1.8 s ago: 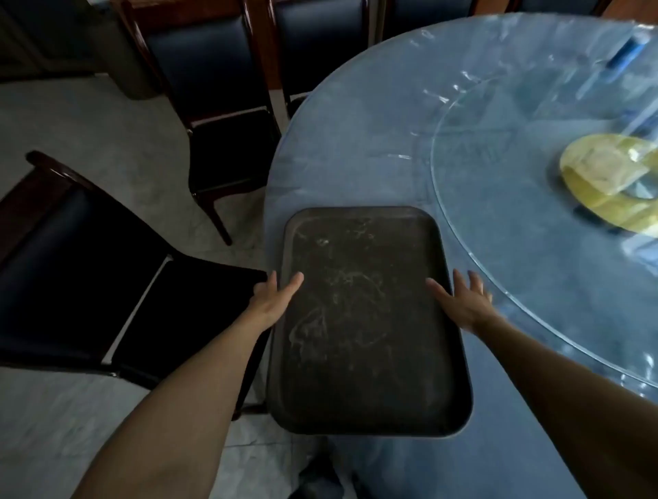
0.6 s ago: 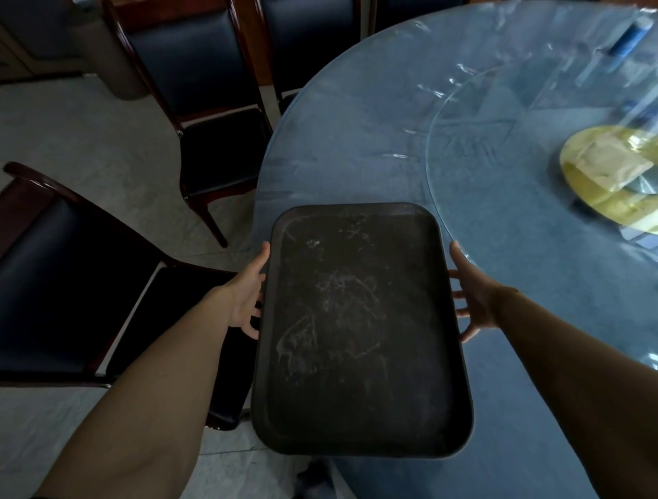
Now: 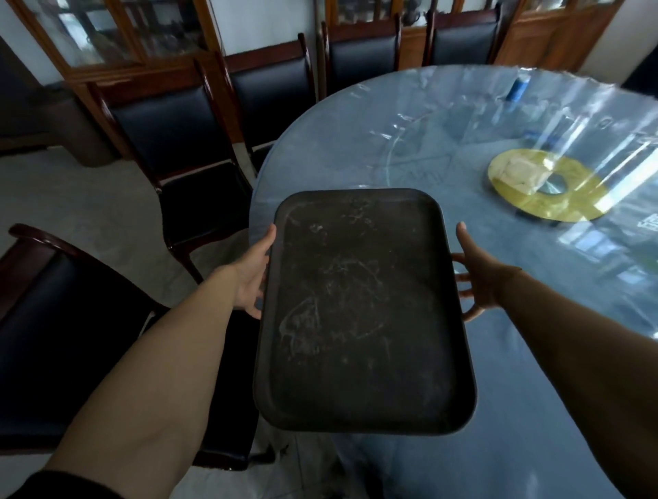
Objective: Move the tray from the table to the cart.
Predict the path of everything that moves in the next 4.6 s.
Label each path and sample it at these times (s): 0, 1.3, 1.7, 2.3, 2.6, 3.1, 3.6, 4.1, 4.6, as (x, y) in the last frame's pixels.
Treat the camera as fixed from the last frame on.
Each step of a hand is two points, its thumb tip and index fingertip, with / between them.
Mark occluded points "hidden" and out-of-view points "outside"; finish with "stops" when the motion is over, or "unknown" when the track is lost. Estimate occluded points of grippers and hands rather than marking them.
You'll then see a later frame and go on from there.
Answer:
dark brown tray with white scuff marks: (363, 303) outside hidden hidden hidden hidden hidden hidden hidden
left hand: (275, 223)/(295, 262) outside unknown

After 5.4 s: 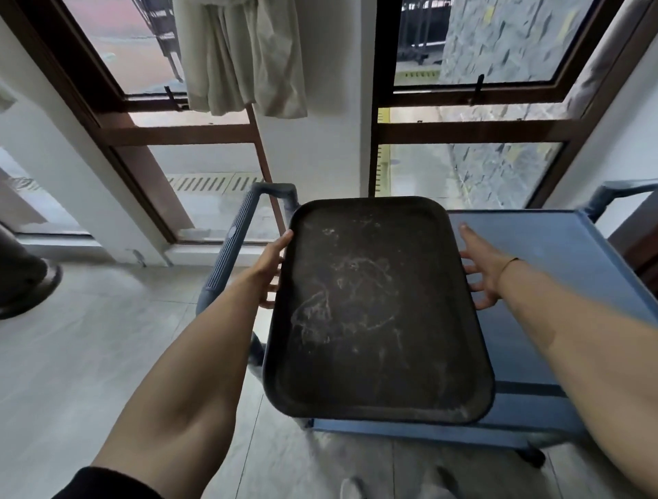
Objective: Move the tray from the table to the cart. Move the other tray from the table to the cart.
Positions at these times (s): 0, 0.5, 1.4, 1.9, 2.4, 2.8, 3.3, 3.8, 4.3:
dark brown tray with white scuff marks: (374, 302) (365, 306) (362, 313) (361, 313) (372, 323) (372, 323) (372, 323) hidden hidden
left hand: (294, 231)/(303, 269) (298, 249)/(304, 280) (299, 263)/(295, 285) (299, 264)/(285, 279) (296, 278)/(264, 264) (249, 344)/(197, 328) outside unknown
right hand: (452, 216)/(441, 258) (438, 239)/(428, 278) (430, 254)/(423, 287) (418, 260)/(433, 272) (379, 250)/(388, 233) (341, 281)/(336, 244) (182, 492)/(161, 406) unknown

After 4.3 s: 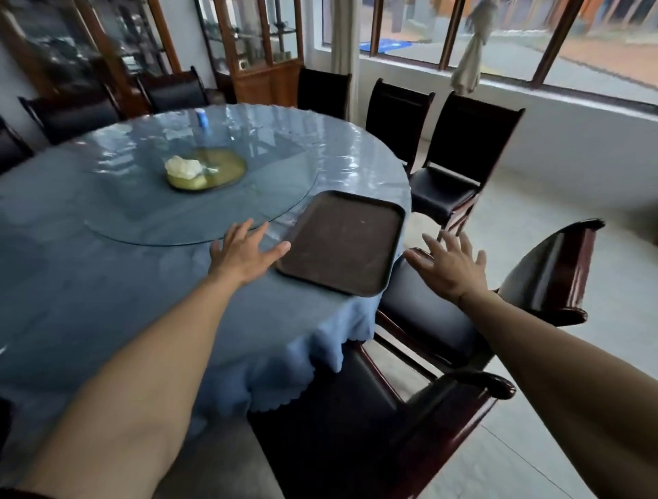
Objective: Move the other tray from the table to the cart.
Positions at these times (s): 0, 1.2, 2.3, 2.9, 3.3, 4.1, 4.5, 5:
plain dark brown tray: (342, 241) (342, 241) (346, 238) (342, 226) (348, 240) (459, 276) (642, 353) outside
left hand: (285, 243)/(263, 223) (306, 221)/(286, 221) (306, 195)/(294, 225) (287, 178)/(289, 213) (278, 176)/(277, 220) (374, 168)/(360, 224) (543, 196)/(498, 256) outside
right hand: (407, 251)/(425, 235) (386, 214)/(403, 224) (394, 200)/(390, 226) (401, 179)/(396, 211) (424, 179)/(413, 220) (611, 205)/(603, 251) outside unknown

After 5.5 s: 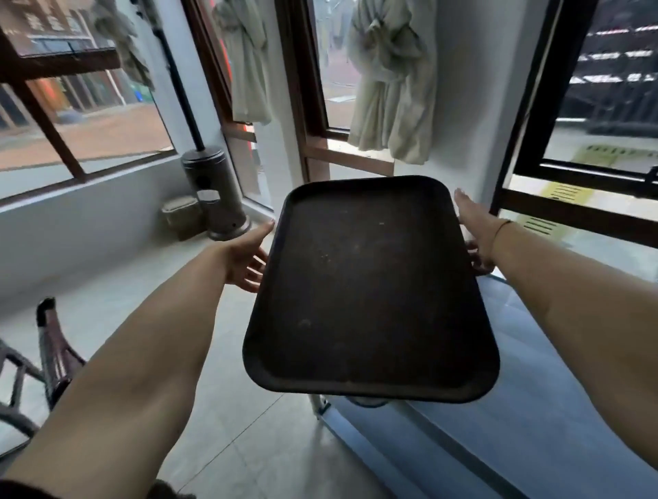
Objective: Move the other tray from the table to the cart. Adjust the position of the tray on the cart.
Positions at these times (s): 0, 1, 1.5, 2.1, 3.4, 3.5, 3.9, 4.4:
plain dark brown tray: (369, 278) (583, 380) (578, 416) (560, 425) (557, 439) (557, 440) (560, 434) (560, 434)
left hand: (276, 219)/(275, 267) (502, 257)/(478, 295) (505, 299)/(481, 334) (493, 319)/(478, 349) (487, 338)/(471, 350) (488, 339)/(474, 349) (465, 356)/(445, 345) (374, 340)/(368, 323)
right hand: (457, 186)/(439, 224) outside outside outside outside outside (580, 403)/(594, 399) (449, 355)/(470, 346)

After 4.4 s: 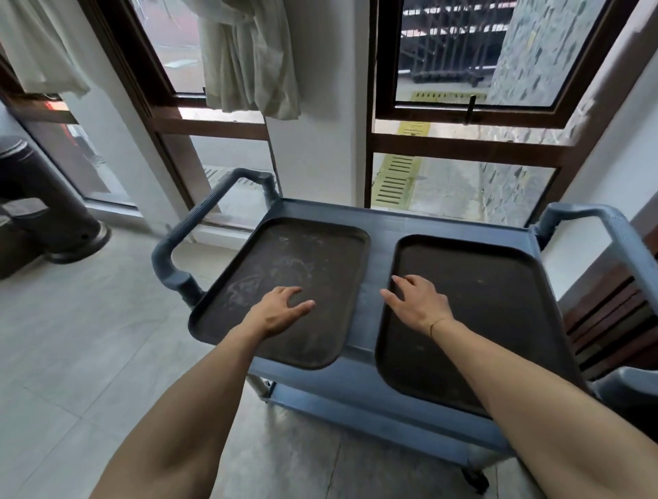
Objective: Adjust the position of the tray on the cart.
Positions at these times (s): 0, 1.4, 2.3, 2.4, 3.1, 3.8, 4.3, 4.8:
dark brown tray with white scuff marks: (290, 286) (288, 280) (303, 251) (304, 248) (303, 249) (300, 257) stops
left hand: (312, 301)/(299, 289) (240, 352)/(251, 313) (263, 306)/(273, 278) (265, 304)/(275, 277) (263, 313)/(273, 284) (248, 325)/(266, 297) (240, 340)/(252, 300) (247, 351)/(249, 309)
right hand: (383, 289)/(395, 276) (261, 363)/(273, 323) (287, 313)/(286, 288) (289, 311)/(287, 286) (270, 329)/(287, 295) (280, 331)/(279, 307) (267, 354)/(284, 313) (272, 358)/(290, 321)

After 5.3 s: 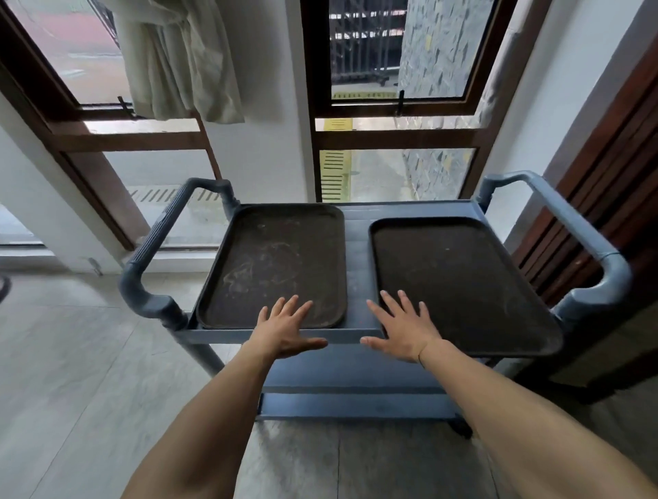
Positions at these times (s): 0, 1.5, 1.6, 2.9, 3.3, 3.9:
plain dark brown tray: (454, 280) (449, 270) (447, 265) (449, 244) (448, 252) (452, 257)
left hand: (328, 340)/(312, 298) (453, 343)/(440, 301) (451, 334)/(438, 293) (451, 339)/(435, 297) (420, 340)/(437, 303) (426, 358)/(438, 313)
right hand: (364, 337)/(372, 298) (485, 341)/(472, 303) (482, 332)/(470, 296) (481, 344)/(466, 294) (488, 356)/(469, 305) (499, 367)/(484, 314)

